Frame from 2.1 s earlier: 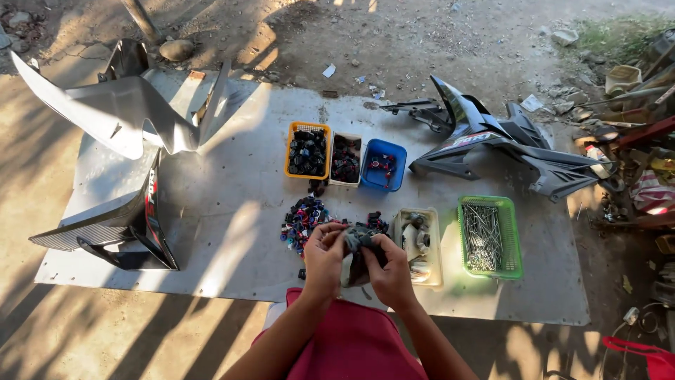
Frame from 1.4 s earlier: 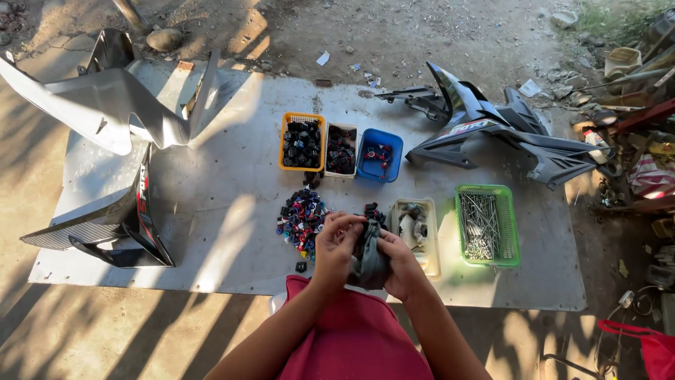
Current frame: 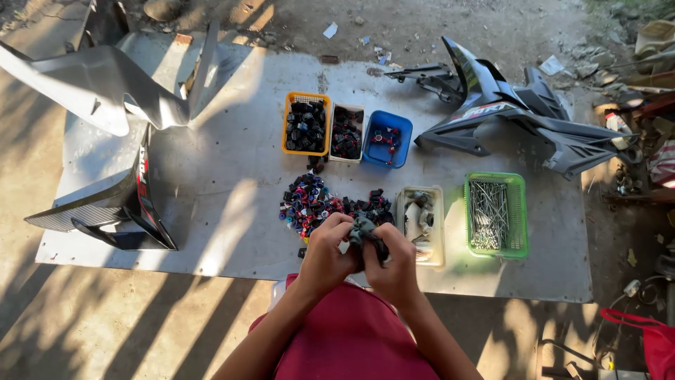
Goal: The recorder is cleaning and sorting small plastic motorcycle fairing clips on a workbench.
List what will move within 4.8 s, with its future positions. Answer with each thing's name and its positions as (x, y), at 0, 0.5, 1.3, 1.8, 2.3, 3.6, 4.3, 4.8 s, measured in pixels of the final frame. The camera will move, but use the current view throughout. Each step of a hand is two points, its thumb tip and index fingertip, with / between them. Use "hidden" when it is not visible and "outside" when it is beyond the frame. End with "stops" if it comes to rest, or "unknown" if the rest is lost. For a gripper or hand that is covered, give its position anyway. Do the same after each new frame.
gray-green cleaning cloth: (364, 235) (359, 214) (373, 221) (379, 200) (361, 227) (373, 222) (364, 216) (348, 231)
small black plastic clip: hidden hidden (384, 179) (366, 205) hidden hidden hidden hidden
left hand: (365, 236)/(366, 232) (340, 205)/(344, 198) (377, 183)/(381, 176) (371, 205)/(375, 200) (353, 227)/(355, 221) (360, 224)/(368, 212) (354, 222)/(360, 216) (345, 212)/(346, 215)
right hand: (366, 237)/(366, 245) (373, 204)/(372, 200) (386, 226)/(386, 226) (380, 208)/(379, 201) (365, 235)/(364, 227) (374, 229)/(373, 220) (366, 224)/(360, 226) (353, 231)/(358, 233)

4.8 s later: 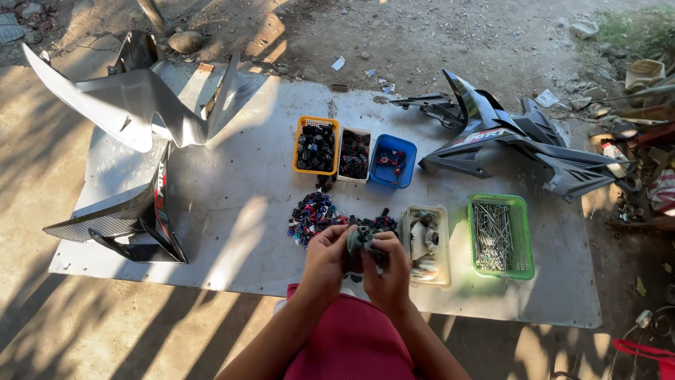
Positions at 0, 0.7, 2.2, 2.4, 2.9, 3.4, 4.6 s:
gray-green cleaning cloth: (358, 247) (358, 232) (376, 229) (378, 228) (366, 223) (356, 246) (358, 234)
left hand: (356, 229)/(355, 232) (340, 227)/(344, 228) (377, 213)/(371, 206) (370, 209)/(370, 207) (363, 231)/(367, 228) (349, 243)/(354, 237) (354, 216)/(355, 209)
right hand: (363, 246)/(368, 248) (361, 237)/(364, 231) (387, 235)/(386, 222) (389, 233)/(394, 221) (376, 234)/(375, 220) (363, 250)/(360, 236) (364, 230)/(363, 220)

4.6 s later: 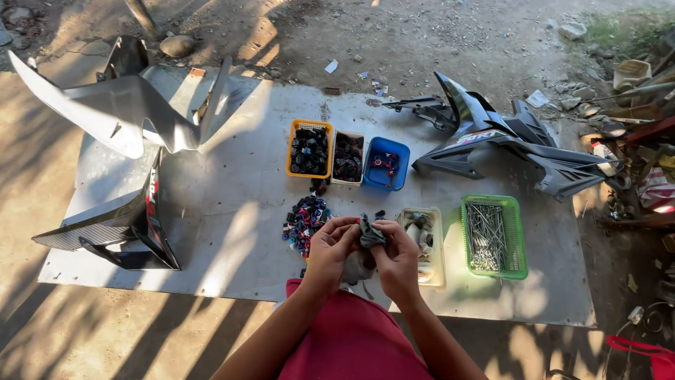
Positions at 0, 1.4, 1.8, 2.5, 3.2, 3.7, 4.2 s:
gray-green cleaning cloth: (364, 245) (365, 254) (380, 249) (379, 245) (349, 227) (352, 229) (366, 238)
black clip with red tip: hidden (353, 224) (356, 234) (350, 229) (335, 186) (330, 172) hidden
left hand: (359, 227)/(359, 219) (357, 226)/(354, 213) (365, 242)/(363, 216) (352, 235)/(358, 218) (340, 233)/(335, 231) (337, 170)/(334, 168) (380, 210)/(377, 204)
right hand: (370, 241)/(369, 231) (371, 253)/(370, 240) (393, 234)/(382, 228) (387, 242)/(379, 231) (355, 235)/(350, 235) (371, 214)/(377, 199) (376, 237)/(386, 224)

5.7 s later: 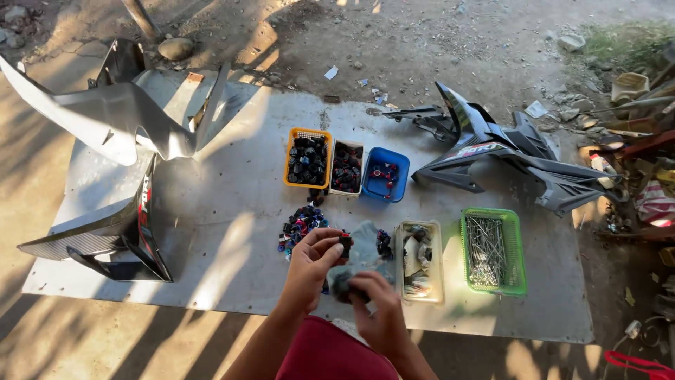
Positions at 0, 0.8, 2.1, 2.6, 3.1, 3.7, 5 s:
gray-green cleaning cloth: (359, 266) (353, 287) (356, 259) (375, 272) (356, 267) (347, 279) (360, 235)
black clip with red tip: (344, 244) (335, 246) hidden (344, 252) (331, 261) hidden hidden
left hand: (339, 249)/(341, 235) (327, 245)/(332, 231) (347, 255)/(354, 245) (343, 253)/(344, 237) (344, 274)/(348, 242) (338, 254)/(347, 240) (332, 217)/(334, 211)
right hand: (351, 299)/(349, 284) (357, 299)/(349, 289) (358, 266)/(353, 255) (380, 266)/(377, 251) (357, 265)/(350, 253) (363, 257)/(355, 255) (377, 242)/(379, 224)

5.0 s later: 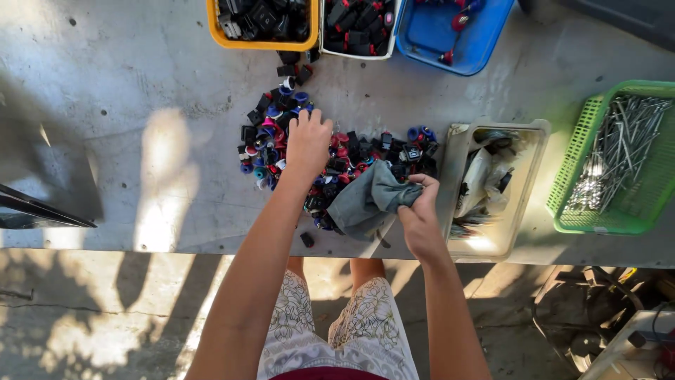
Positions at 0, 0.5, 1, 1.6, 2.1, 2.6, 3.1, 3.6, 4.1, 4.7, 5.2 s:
gray-green cleaning cloth: (371, 198) (392, 248) outside outside outside outside hidden outside outside outside (447, 242)
small white plastic clip: hidden (364, 267) outside hidden hidden hidden hidden hidden hidden hidden (436, 92)
left hand: (320, 143)/(324, 132) (363, 256)/(365, 237) outside outside outside unknown
right hand: (402, 211)/(409, 178) (395, 249)/(402, 231) outside outside outside outside unknown

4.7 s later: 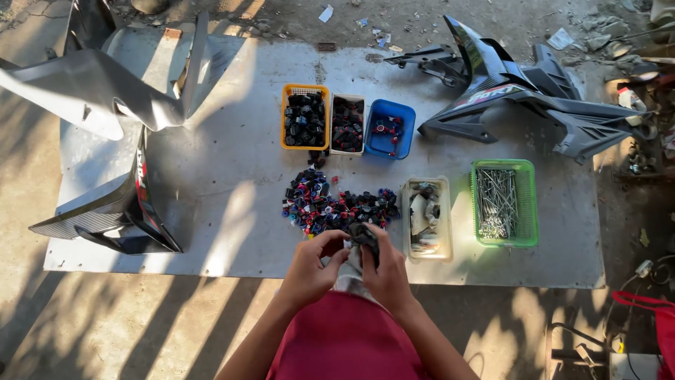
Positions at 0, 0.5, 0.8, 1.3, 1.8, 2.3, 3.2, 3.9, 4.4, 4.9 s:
gray-green cleaning cloth: (362, 249) (394, 213) (397, 232) (401, 201) (406, 196) (367, 237) (373, 265) (350, 262) (354, 261) (350, 286)
small white plastic clip: (347, 245) (376, 144) (390, 122) (390, 115) hidden hidden hidden hidden hidden hidden
small black plastic clip: hidden hidden hidden hidden (369, 194) (366, 206) (355, 249) (339, 229) (339, 236) (328, 229)
left hand: (346, 253)/(352, 237) (373, 156)/(371, 151) (387, 130)/(384, 119) (353, 202)/(354, 194) (367, 203)/(371, 186) (349, 246)/(355, 227) (354, 267)/(361, 240) (343, 244)/(344, 220) (344, 252)/(342, 243) (338, 247)/(324, 223)
right hand: (365, 243)/(362, 224) (388, 233)/(412, 193) (394, 241)/(407, 239) (397, 218)/(402, 215) (438, 207)/(426, 212) (370, 266)/(356, 252) (381, 281)/(366, 265) (352, 262)/(341, 234) (358, 277)/(345, 257) (364, 279)/(355, 255)

